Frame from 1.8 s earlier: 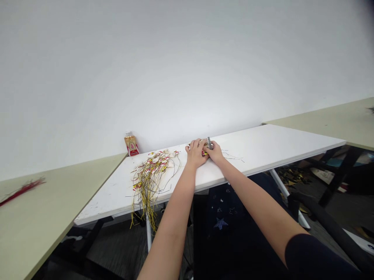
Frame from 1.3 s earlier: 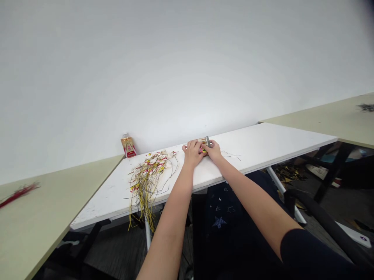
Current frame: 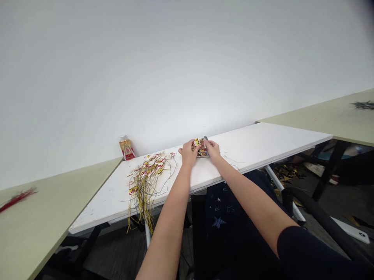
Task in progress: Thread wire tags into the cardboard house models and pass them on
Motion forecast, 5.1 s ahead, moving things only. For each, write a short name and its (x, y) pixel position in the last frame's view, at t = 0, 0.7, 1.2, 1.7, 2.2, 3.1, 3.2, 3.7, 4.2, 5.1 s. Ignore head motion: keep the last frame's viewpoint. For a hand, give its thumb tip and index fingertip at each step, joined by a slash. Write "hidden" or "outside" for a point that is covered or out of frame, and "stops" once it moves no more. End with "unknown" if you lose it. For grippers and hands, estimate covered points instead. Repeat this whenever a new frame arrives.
left hand: (199, 145)/(196, 141) (189, 139)/(189, 141) (196, 142)/(193, 139) (201, 148)/(200, 142) (201, 148)/(199, 142) stops
right hand: (203, 139)/(204, 142) (203, 138)/(204, 142) (203, 139)/(204, 143) (204, 139)/(205, 141) (202, 142)/(205, 141) (201, 142)/(206, 141) (202, 142)/(205, 141) (202, 143)/(205, 140) (200, 145)/(204, 141) (200, 146)/(204, 141)

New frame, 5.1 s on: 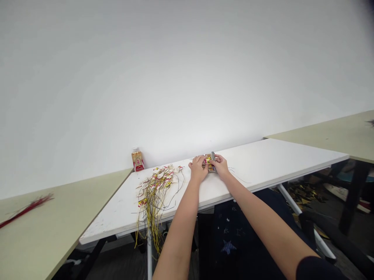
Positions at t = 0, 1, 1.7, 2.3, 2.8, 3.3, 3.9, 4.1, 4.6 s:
right hand: (209, 160)/(212, 156) (209, 159)/(213, 156) (208, 161)/(210, 159) stops

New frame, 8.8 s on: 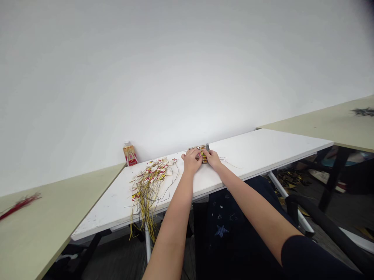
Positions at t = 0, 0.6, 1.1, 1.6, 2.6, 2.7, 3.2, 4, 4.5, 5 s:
left hand: (201, 156)/(201, 152) (202, 155)/(198, 148) (204, 153)/(184, 145) (202, 152)/(181, 148) (202, 152)/(184, 147) (202, 152)/(184, 147) stops
right hand: (202, 148)/(206, 156) (204, 147)/(204, 154) (206, 144)/(203, 150) (204, 146)/(205, 152) (203, 149)/(204, 150) (202, 149)/(203, 149) stops

